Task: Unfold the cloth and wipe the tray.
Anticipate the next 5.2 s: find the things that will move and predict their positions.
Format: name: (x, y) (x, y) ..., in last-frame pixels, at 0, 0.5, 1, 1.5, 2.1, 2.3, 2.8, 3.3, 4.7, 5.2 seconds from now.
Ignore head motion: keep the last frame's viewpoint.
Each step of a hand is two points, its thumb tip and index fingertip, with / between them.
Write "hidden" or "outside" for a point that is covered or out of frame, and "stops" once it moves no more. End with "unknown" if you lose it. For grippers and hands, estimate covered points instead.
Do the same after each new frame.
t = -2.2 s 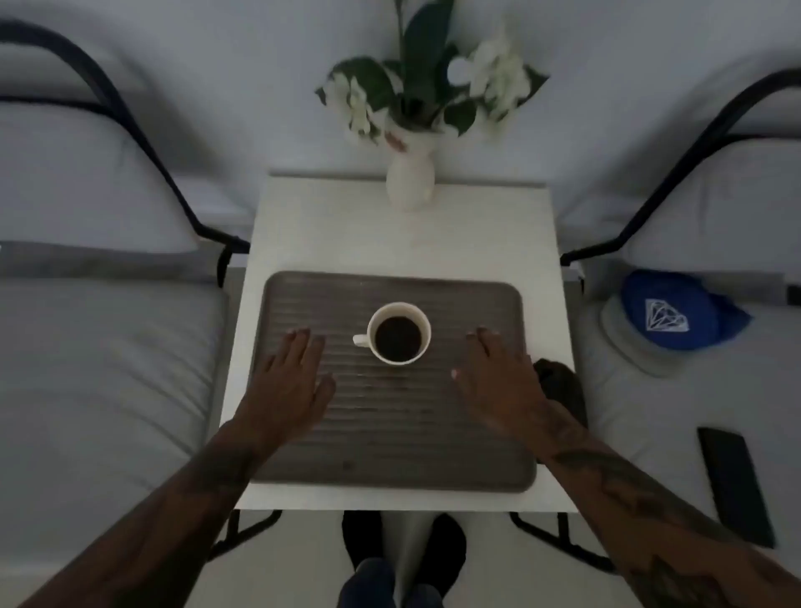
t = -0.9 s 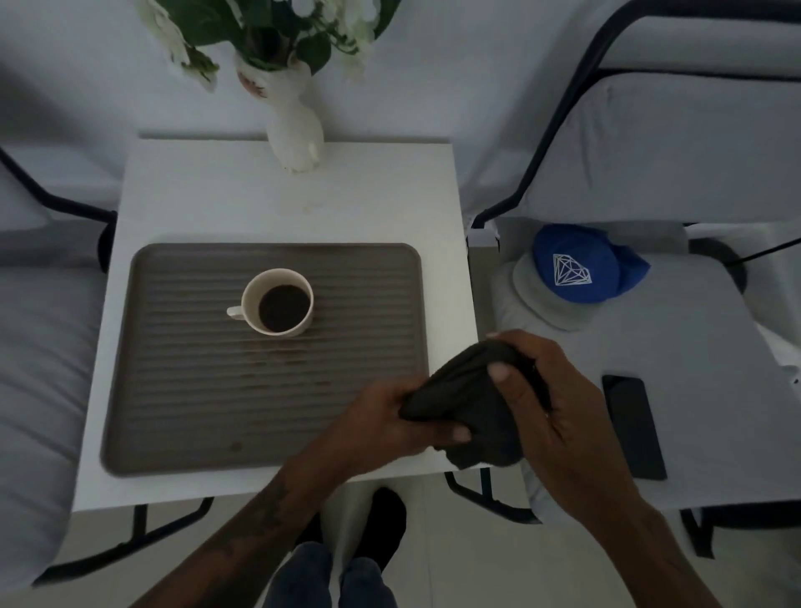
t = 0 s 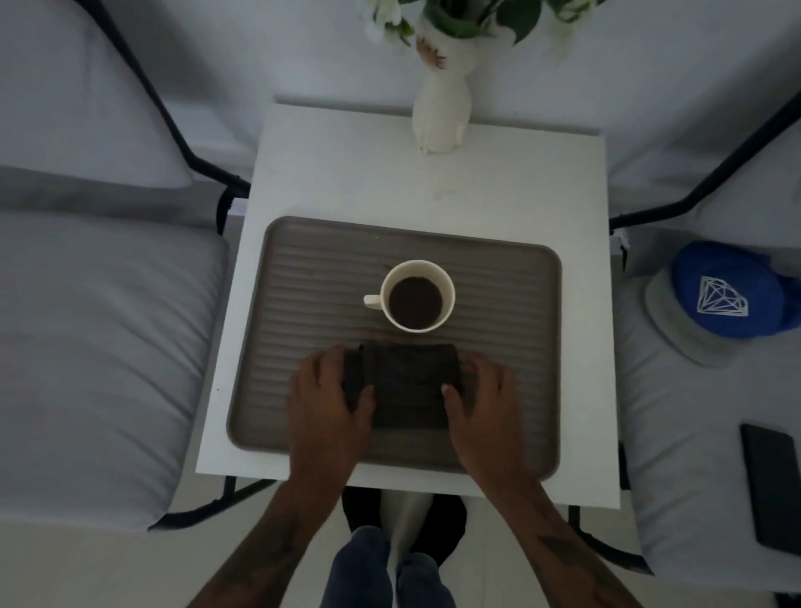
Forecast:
dark gray cloth: (404, 384) (412, 381) (405, 387) (396, 400) (375, 362) (361, 397) (358, 385) (356, 385) (369, 391) (412, 385)
cream coffee cup: (417, 297) (417, 297) (413, 298) (364, 313) (395, 393) (394, 390) (397, 386) (407, 375) (407, 381) (316, 241)
left hand: (369, 389)/(346, 355) (395, 387)/(380, 345) (371, 351)/(357, 307) (369, 409)/(349, 360) (372, 405)/(350, 356) (380, 412)/(370, 350) (384, 406)/(366, 335) (378, 405)/(378, 332) (401, 418)/(393, 332) (368, 408)/(366, 384)
right hand: (450, 385)/(463, 359) (431, 382)/(454, 341) (401, 337)/(425, 259) (359, 372)/(363, 268) (373, 435)/(401, 348) (367, 429)/(408, 350) (360, 417)/(415, 350) (377, 412)/(423, 334) (385, 422)/(414, 337) (301, 286)/(323, 203)

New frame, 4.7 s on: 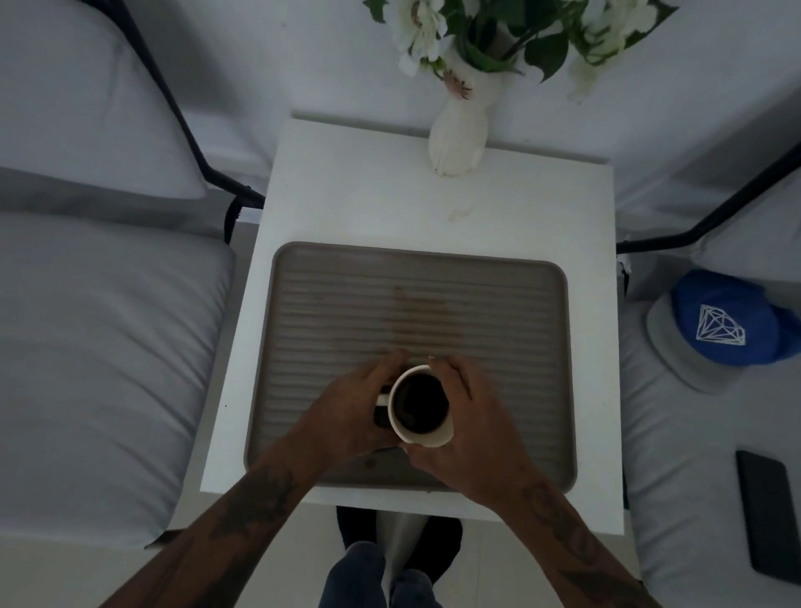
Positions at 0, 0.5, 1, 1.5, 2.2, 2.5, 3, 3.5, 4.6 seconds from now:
dark gray cloth: (383, 414) (422, 406) (419, 407) (415, 399) (413, 401) (468, 384) (318, 376) (335, 360) (450, 459)
cream coffee cup: (422, 405) (335, 262) (303, 264) stops
left hand: (415, 443)/(408, 355) (379, 430)/(376, 404) (380, 436)/(378, 405) (382, 435)/(378, 383) (328, 449)/(290, 402) (320, 456)/(284, 410) (337, 463)/(287, 409) (351, 478)/(289, 411) (352, 485)/(288, 410)
right hand: (401, 448)/(430, 361) (320, 307)/(344, 225) (299, 299)/(325, 219) (413, 436)/(409, 389) (391, 438)/(369, 404) (471, 407)/(460, 377) (348, 392)/(334, 370) (332, 382)/(320, 350) (438, 474)/(419, 463)

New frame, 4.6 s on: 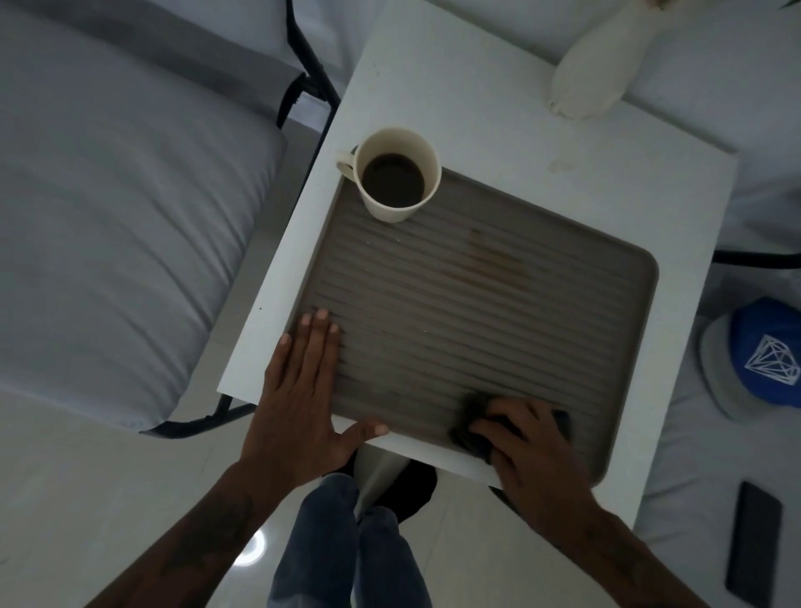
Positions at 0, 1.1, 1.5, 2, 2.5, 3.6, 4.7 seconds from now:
dark gray cloth: (494, 424) (453, 401) (330, 359) (550, 398) (452, 343) (490, 312) (569, 321)
left hand: (386, 425)/(330, 330) (301, 443)/(331, 405) (303, 434)/(330, 409) (299, 441)/(328, 409) (299, 429)/(326, 409) (423, 381)/(376, 312) (421, 379)/(378, 313)
right hand: (478, 436)/(457, 420) (469, 413)/(453, 389) (338, 368)/(334, 341) (550, 406)/(545, 382) (473, 368)/(460, 340) (475, 328)/(470, 299) (587, 340)/(580, 313)

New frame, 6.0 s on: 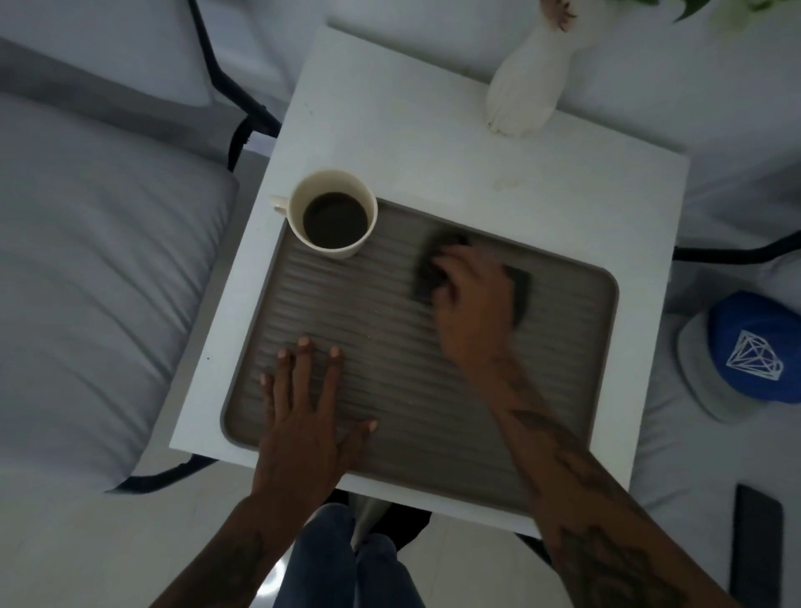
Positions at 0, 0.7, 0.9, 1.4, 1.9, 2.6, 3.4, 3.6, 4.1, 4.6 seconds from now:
dark gray cloth: (451, 268) (409, 275) (392, 267) (520, 288) (452, 319) (341, 340) (330, 400) (401, 422) (411, 426) (314, 355)
left hand: (372, 418)/(331, 353) (370, 415)/(332, 355) (371, 414)/(331, 355) (372, 417)/(333, 354) (374, 416)/(332, 354) (343, 429)/(292, 352) (319, 434)/(285, 368) (354, 439)/(334, 378) (321, 474)/(286, 403) (323, 500)/(269, 422)
right hand: (437, 287)/(430, 261) (420, 294)/(420, 269) (401, 288)/(403, 265) (508, 306)/(504, 285) (457, 344)/(447, 317) (349, 357)/(337, 337) (350, 416)/(332, 399) (410, 418)/(406, 387) (430, 458)/(441, 414) (348, 420)/(336, 395)

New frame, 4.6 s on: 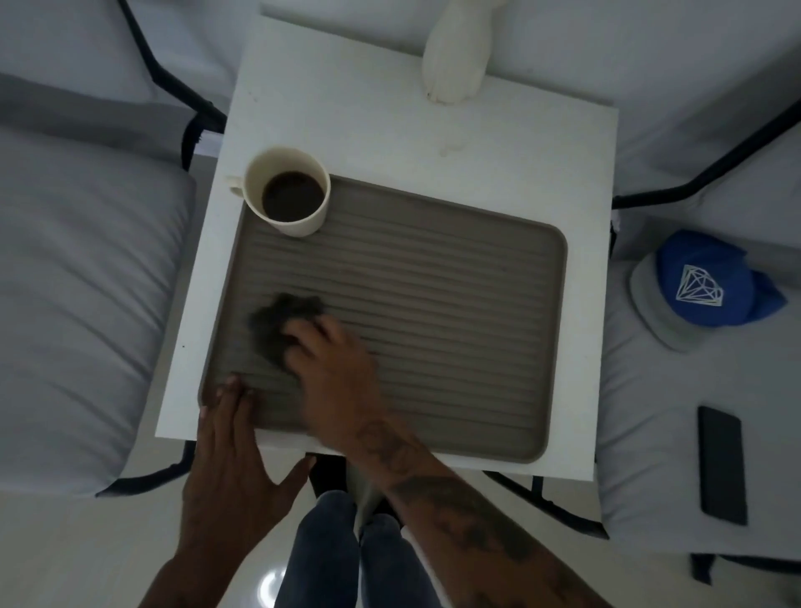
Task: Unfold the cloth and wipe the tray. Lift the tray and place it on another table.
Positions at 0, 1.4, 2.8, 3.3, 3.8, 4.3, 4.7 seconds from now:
dark gray cloth: (285, 326) (495, 284) (589, 321) (596, 307) stops
cream coffee cup: (287, 191) (287, 191) (282, 184) (360, 220) (424, 301) (412, 309) (412, 309)
left hand: (312, 463)/(252, 401) (308, 479)/(291, 403) (316, 229)/(242, 132) (384, 268)/(346, 187) (439, 344)/(407, 268) (361, 315)/(317, 263) (272, 332)/(233, 292)
right hand: (327, 385)/(313, 364) (502, 319)/(491, 297) (573, 286)/(562, 261) (533, 338)/(533, 308) (540, 406)/(538, 376) (550, 393)/(549, 372) (515, 359)/(530, 326)

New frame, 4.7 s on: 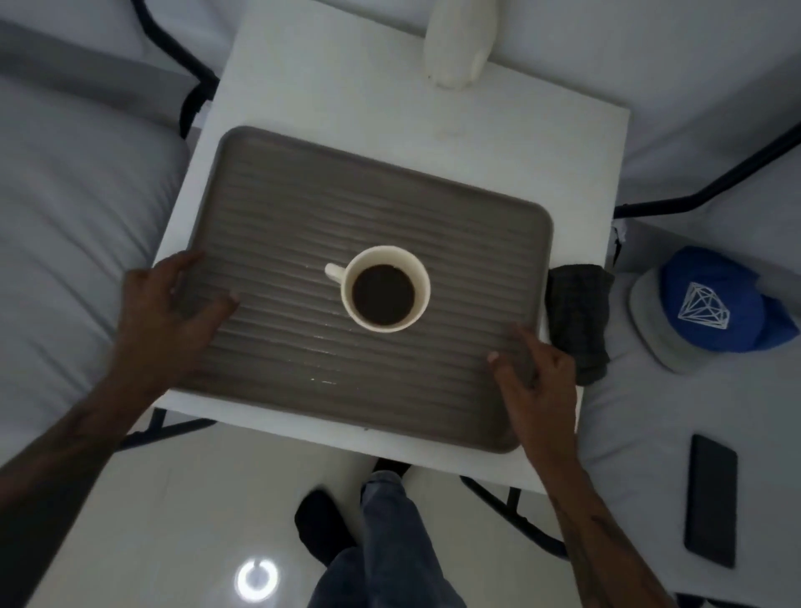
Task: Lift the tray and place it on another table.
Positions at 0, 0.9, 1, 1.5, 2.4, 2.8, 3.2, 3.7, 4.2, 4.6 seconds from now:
brown ribbed tray: (365, 288) outside hidden hidden hidden hidden hidden hidden hidden hidden
left hand: (238, 299)/(203, 254) outside unknown
right hand: (492, 356)/(512, 323) (557, 488)/(603, 297) unknown

